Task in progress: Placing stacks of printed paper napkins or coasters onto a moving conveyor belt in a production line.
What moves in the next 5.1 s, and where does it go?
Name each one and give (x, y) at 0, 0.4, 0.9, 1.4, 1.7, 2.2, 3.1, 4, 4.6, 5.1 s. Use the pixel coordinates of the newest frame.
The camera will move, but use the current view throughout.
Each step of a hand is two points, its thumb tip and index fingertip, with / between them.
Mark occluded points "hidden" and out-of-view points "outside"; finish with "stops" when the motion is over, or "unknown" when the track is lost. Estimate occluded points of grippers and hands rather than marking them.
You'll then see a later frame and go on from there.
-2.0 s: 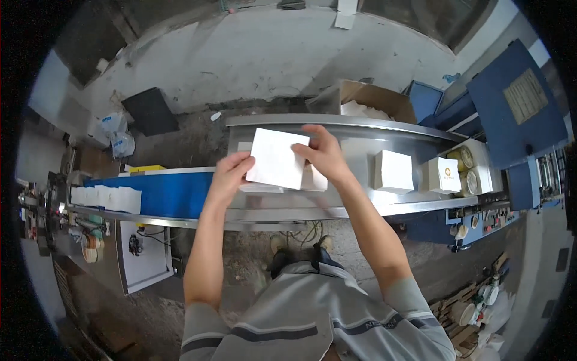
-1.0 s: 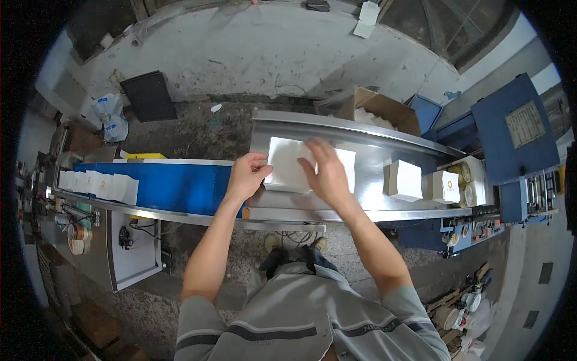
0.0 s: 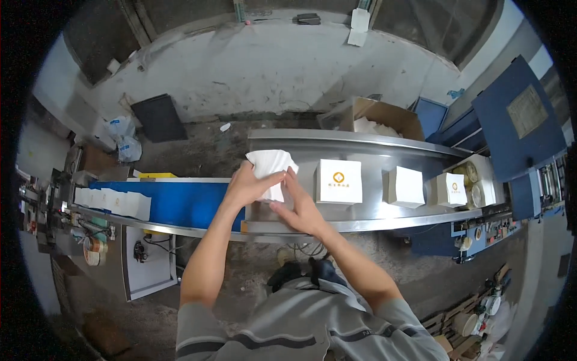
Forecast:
plain white napkin stack: (272, 171) (271, 176) (270, 179) (302, 235) (284, 273) (185, 248) (162, 209) (158, 206) stops
white napkin stack, logo on one side: (406, 187) (406, 187) (406, 187) (406, 187) (406, 187) (406, 187) (406, 187) (406, 187) (397, 180) (390, 182)
left hand: (285, 178)/(267, 169) (271, 170)/(263, 170) (255, 175)/(270, 172) (269, 217)/(294, 213) (265, 271)/(272, 255) (176, 244)/(187, 231) (161, 206)/(166, 205) (203, 199)/(208, 190) (290, 186)/(285, 172) (269, 187)/(269, 178)
right hand: (279, 204)/(291, 174) (294, 172)/(292, 166) (268, 193)/(285, 168) (328, 233)/(337, 211) (306, 270)/(326, 239) (200, 243)/(218, 217) (165, 205)/(172, 203) (283, 211)/(294, 200) (400, 192)/(409, 191) (386, 206)/(393, 189)

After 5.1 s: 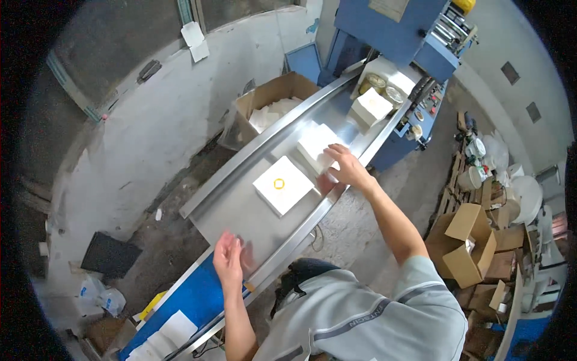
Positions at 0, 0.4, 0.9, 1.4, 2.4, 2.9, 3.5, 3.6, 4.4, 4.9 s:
napkin stack with orange logo: (371, 107) (371, 107) (362, 113) (360, 116) stops
thin bundle of logo napkins: hidden hidden hidden hidden hidden (325, 130) (235, 225) (237, 225) (305, 180) (344, 157)
left hand: (236, 241)/(230, 233) (263, 232)/(261, 224) (354, 130)/(348, 132) (360, 115)/(357, 121) (364, 117)/(355, 113) (327, 133)/(313, 128) (240, 235)/(221, 231) (243, 233)/(221, 230) (298, 187)/(290, 181) (338, 162)/(332, 156)
right hand: (335, 168)/(328, 151) (360, 135)/(363, 121) (366, 113)/(369, 104) (368, 117)/(368, 108) (372, 113)/(372, 97) (339, 128)/(329, 118) (249, 216)/(230, 204) (248, 216)/(226, 201) (314, 164)/(305, 147) (356, 148)/(350, 135)

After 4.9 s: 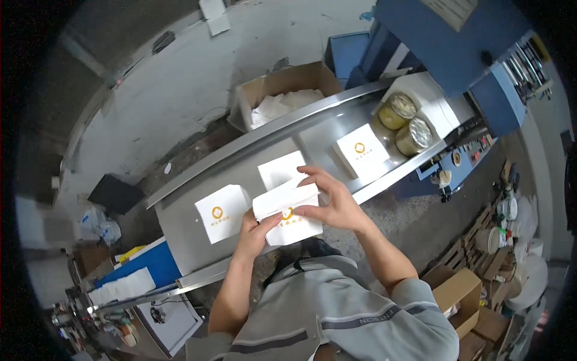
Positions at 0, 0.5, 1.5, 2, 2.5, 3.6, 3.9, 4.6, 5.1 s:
napkin stack with orange logo: (223, 213) (223, 213) (223, 213) (223, 213) (223, 215) (224, 211) (223, 213) (217, 216) (223, 235)
thin bundle of logo napkins: (288, 213) (342, 167) (227, 209) (229, 209) (225, 210) (243, 202) (243, 203) (231, 220) (224, 233)
left hand: (281, 214)/(283, 202) (337, 158)/(346, 155) (212, 214)/(213, 209) (213, 216)/(209, 212) (211, 206)/(221, 209) (209, 213)/(214, 206) (206, 212)/(214, 206) (204, 217)/(218, 207) (188, 246)/(214, 223)
right hand: (304, 208)/(304, 188) (403, 149)/(398, 144) (240, 200)/(243, 184) (242, 200)/(249, 181) (233, 204)/(237, 197) (260, 231)/(248, 198) (249, 226)/(245, 197) (217, 241)/(222, 201) (229, 213)/(241, 193)

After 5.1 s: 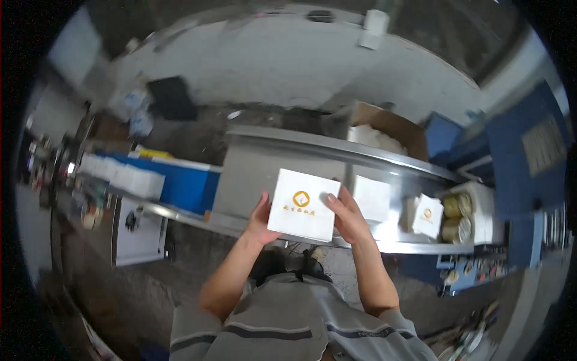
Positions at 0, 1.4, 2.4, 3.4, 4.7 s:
napkin stack with orange logo: (304, 205) (179, 193) (172, 188) stops
white napkin stack, logo on one side: (371, 199) (371, 199) (371, 199) (282, 176) (277, 174)
napkin stack with orange logo: (424, 216) (424, 216) (425, 214) (352, 208) (347, 208)
thin bundle of logo napkins: (304, 203) (181, 193) hidden hidden hidden
left hand: (263, 190)/(297, 189) (177, 185)/(182, 187) (343, 194)/(335, 186) (276, 171)/(276, 168) (356, 201)/(342, 194)
right hand: (332, 192)/(335, 184) (186, 187)/(202, 182) (437, 215)/(445, 218) (357, 213)/(369, 213) (358, 206)/(354, 209)

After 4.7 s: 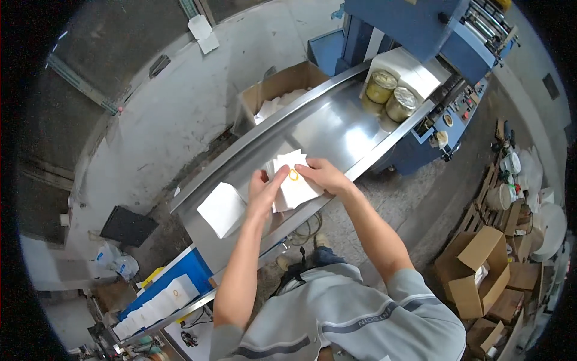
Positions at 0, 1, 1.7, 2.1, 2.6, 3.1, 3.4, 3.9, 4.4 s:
white napkin stack, logo on one side: (223, 209) (223, 209) (223, 209) (223, 209) (223, 209) (225, 209) (226, 211) (227, 204) (232, 201)
napkin stack with orange logo: (293, 180) (289, 170) (286, 170) (283, 167) (280, 175) (285, 179) stops
left hand: (290, 168)/(280, 174) (274, 160)/(277, 162) (292, 203)/(269, 169) (299, 174)/(289, 162) (266, 181)/(280, 173) (215, 204)/(209, 203) (230, 213)/(222, 213) (228, 204)/(206, 202) (234, 200)/(230, 196)
right hand: (300, 170)/(303, 174) (308, 197)/(297, 164) (307, 196)/(300, 153) (294, 201)/(297, 154) (310, 156)/(319, 142) (293, 166)/(307, 146) (293, 158)/(305, 135) (235, 199)/(235, 197) (234, 189)/(233, 202)

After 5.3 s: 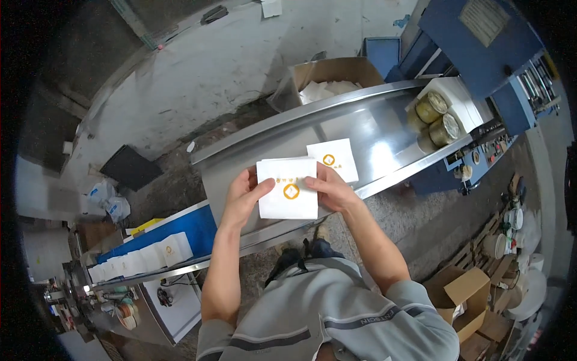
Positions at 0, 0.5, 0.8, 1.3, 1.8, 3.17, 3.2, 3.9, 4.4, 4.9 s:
white napkin stack, logo on one side: (288, 189) (297, 182) (305, 181) (314, 181) (267, 174) (271, 190) (271, 190) (271, 190) (271, 190) (278, 169)
napkin stack with orange logo: (333, 161) (333, 161) (333, 161) (333, 161) (333, 161) (286, 154) (282, 155) (267, 168) (263, 169) (296, 156)
left hand: (275, 182)/(270, 167) (239, 200)/(277, 186) (291, 188)/(287, 172) (277, 169)/(289, 160) (259, 172)/(249, 160) (266, 144)/(273, 149) (262, 145)/(269, 149) (250, 163)/(255, 163) (245, 166)/(249, 167) (271, 162)/(273, 165)
right hand: (308, 178)/(298, 165) (318, 186)/(318, 172) (342, 174)/(332, 167) (336, 180)/(336, 163) (340, 164)/(345, 150) (301, 144)/(303, 137) (296, 145)/(299, 138) (279, 160)/(287, 146) (276, 162)/(286, 149) (312, 149)/(317, 145)

